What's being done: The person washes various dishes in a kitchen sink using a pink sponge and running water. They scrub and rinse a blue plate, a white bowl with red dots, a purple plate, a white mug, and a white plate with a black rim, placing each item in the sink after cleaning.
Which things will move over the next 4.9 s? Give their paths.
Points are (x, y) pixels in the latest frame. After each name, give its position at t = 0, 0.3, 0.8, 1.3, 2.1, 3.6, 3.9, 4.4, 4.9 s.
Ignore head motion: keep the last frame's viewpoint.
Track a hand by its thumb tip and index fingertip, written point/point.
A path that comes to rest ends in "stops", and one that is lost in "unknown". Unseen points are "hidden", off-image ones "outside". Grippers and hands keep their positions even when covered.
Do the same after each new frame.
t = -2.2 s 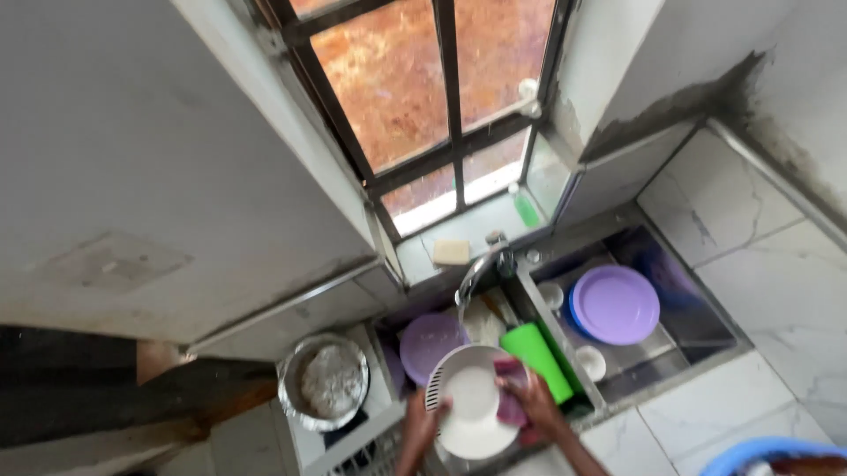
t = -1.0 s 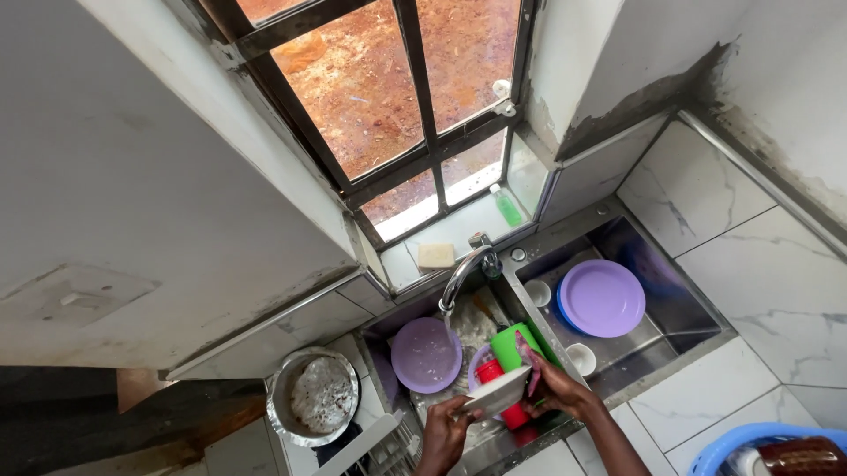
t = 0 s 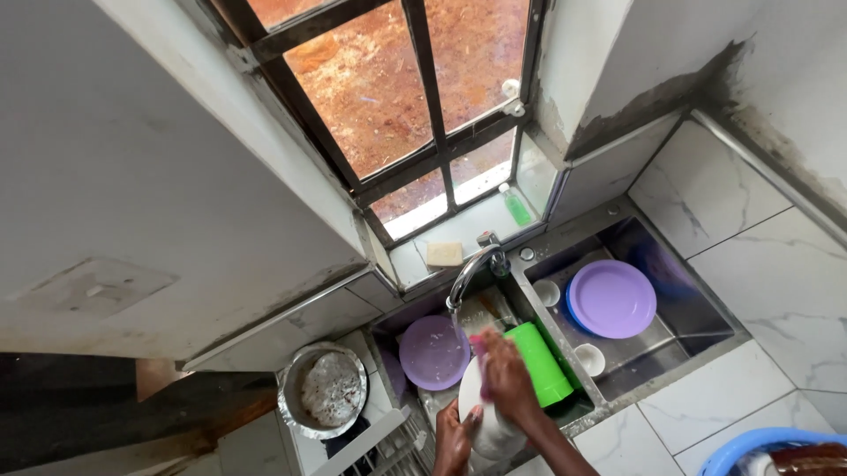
white plate with black rim stripes: (482, 402) (471, 401) (483, 381) (480, 383) (486, 393) (490, 340) (497, 364) (554, 367) (620, 314)
pink sponge: (482, 360) (469, 363) (528, 400) (513, 377) (525, 374) (484, 376) (561, 423) (613, 428) (620, 373)
left hand: (478, 413)/(481, 406) (479, 409)/(480, 398) (455, 398)/(451, 385) (442, 383)/(450, 376) (454, 394)/(453, 381) (462, 336)/(459, 329) (463, 368)/(469, 348) (499, 348)/(516, 348) (436, 370)/(407, 376)
right hand: (487, 369)/(477, 340) (474, 375)/(470, 351) (529, 376)/(512, 368) (515, 359)/(517, 345) (498, 344)/(491, 356) (486, 376)/(485, 373) (535, 368)/(543, 379) (592, 386)/(584, 393) (624, 341)/(627, 351)

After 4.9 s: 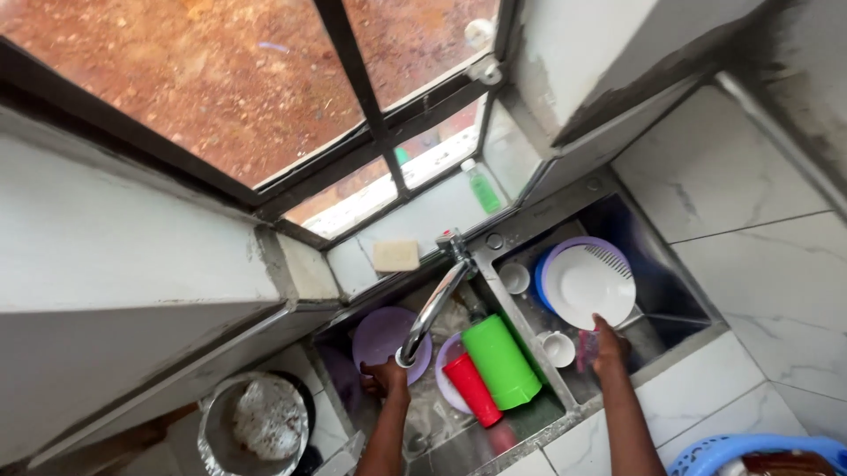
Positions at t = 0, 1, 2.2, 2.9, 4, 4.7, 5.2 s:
pink sponge: (586, 348) (465, 398) (413, 461) (411, 467) (372, 410) (392, 373) (378, 416)
deep purple plastic plate: (392, 345) (397, 371) (416, 431) (400, 430) (401, 451) (410, 425) (431, 466)
left hand: (393, 354)/(362, 362) (375, 382)/(362, 367) (368, 393)/(367, 377) (374, 423)/(351, 398) (354, 432)/(358, 403) (371, 400)/(384, 385) (387, 459)/(397, 401)
right hand: (592, 314)/(594, 323) (461, 375)/(464, 354) (418, 473)/(408, 451) (419, 472)/(397, 447) (375, 440)/(360, 418) (394, 412)/(389, 374) (402, 412)/(383, 410)

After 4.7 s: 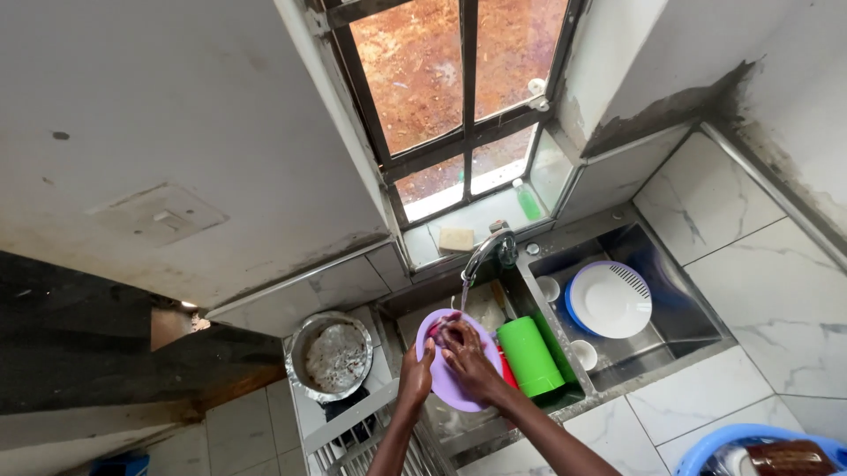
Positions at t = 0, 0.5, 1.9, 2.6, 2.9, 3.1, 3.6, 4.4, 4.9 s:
pink sponge: (446, 331) (433, 357) (466, 403) (446, 375) (459, 361) (447, 413) (501, 351) (505, 321) (505, 319)
deep purple plastic plate: (459, 360) (474, 391) (470, 357) (457, 358) (450, 366) (456, 364) (458, 347) (488, 368) (492, 365)
left hand: (430, 342)/(438, 340) (436, 389)/(447, 353) (455, 363)/(435, 339) (433, 345)/(427, 339) (427, 344)/(433, 347) (425, 342)/(429, 342) (407, 313)/(432, 330) (498, 363)/(499, 348) (489, 360)/(494, 357)
right hand: (444, 361)/(443, 333) (451, 358)/(438, 350) (471, 383)/(472, 379) (447, 389)/(443, 377) (460, 377)/(451, 357) (436, 422)/(443, 386) (496, 363)/(484, 352) (508, 337)/(498, 334) (507, 333)/(497, 339)

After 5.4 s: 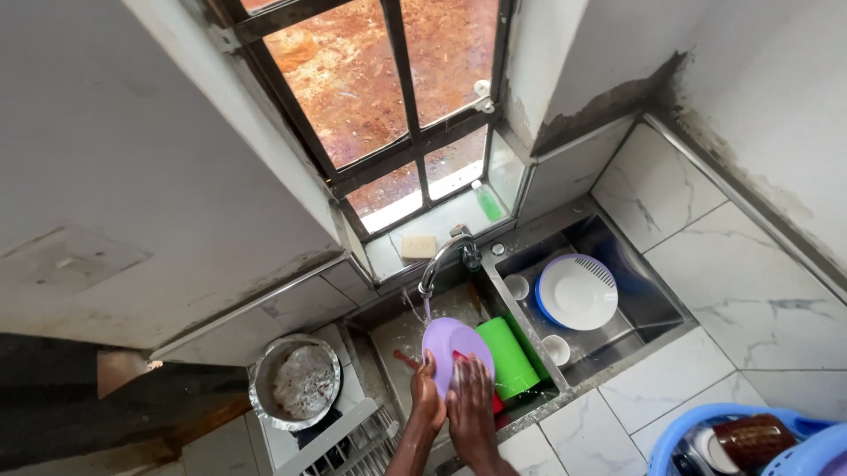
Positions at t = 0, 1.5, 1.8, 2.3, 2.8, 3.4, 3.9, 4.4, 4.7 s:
pink sponge: (461, 364) (495, 374) (511, 361) (492, 368) (484, 362) (466, 360) (499, 345) (479, 342) (450, 381)
deep purple plastic plate: (457, 358) (456, 352) (466, 372) (454, 392) (450, 386) (491, 421) (470, 376) (472, 393) (474, 388)
left hand: (427, 353)/(431, 345) (428, 354)/(418, 345) (435, 386)/(446, 376) (413, 406)/(428, 406) (405, 403)/(420, 401) (441, 382)/(454, 391) (425, 371)/(432, 369) (425, 365)/(442, 364) (435, 370)/(447, 383)
right hand: (451, 390)/(462, 358) (491, 372)/(503, 355) (498, 354)/(505, 335) (493, 362)/(490, 353) (490, 363)/(484, 374) (469, 351)/(471, 368) (496, 339)/(484, 343) (479, 351)/(470, 327) (454, 393)/(447, 369)

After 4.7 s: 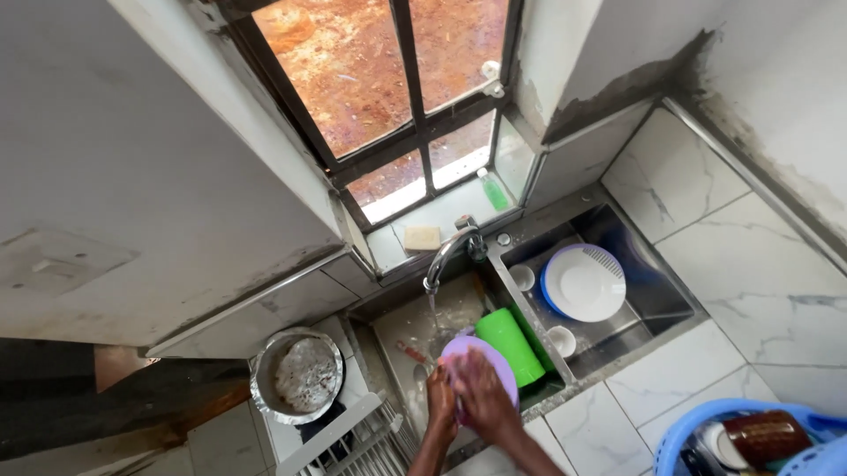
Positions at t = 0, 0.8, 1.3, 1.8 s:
pink sponge: (457, 372) (458, 390) (530, 362) (542, 368)
deep purple plastic plate: (480, 378) (488, 372) (470, 321) (441, 311)
left hand: (441, 360)/(453, 373) (461, 354)/(466, 361) (445, 310)/(444, 307) (423, 331)/(425, 305)
right hand: (461, 383)/(454, 359) (456, 386)/(447, 376) (517, 359)/(517, 341) (537, 351)/(537, 342)

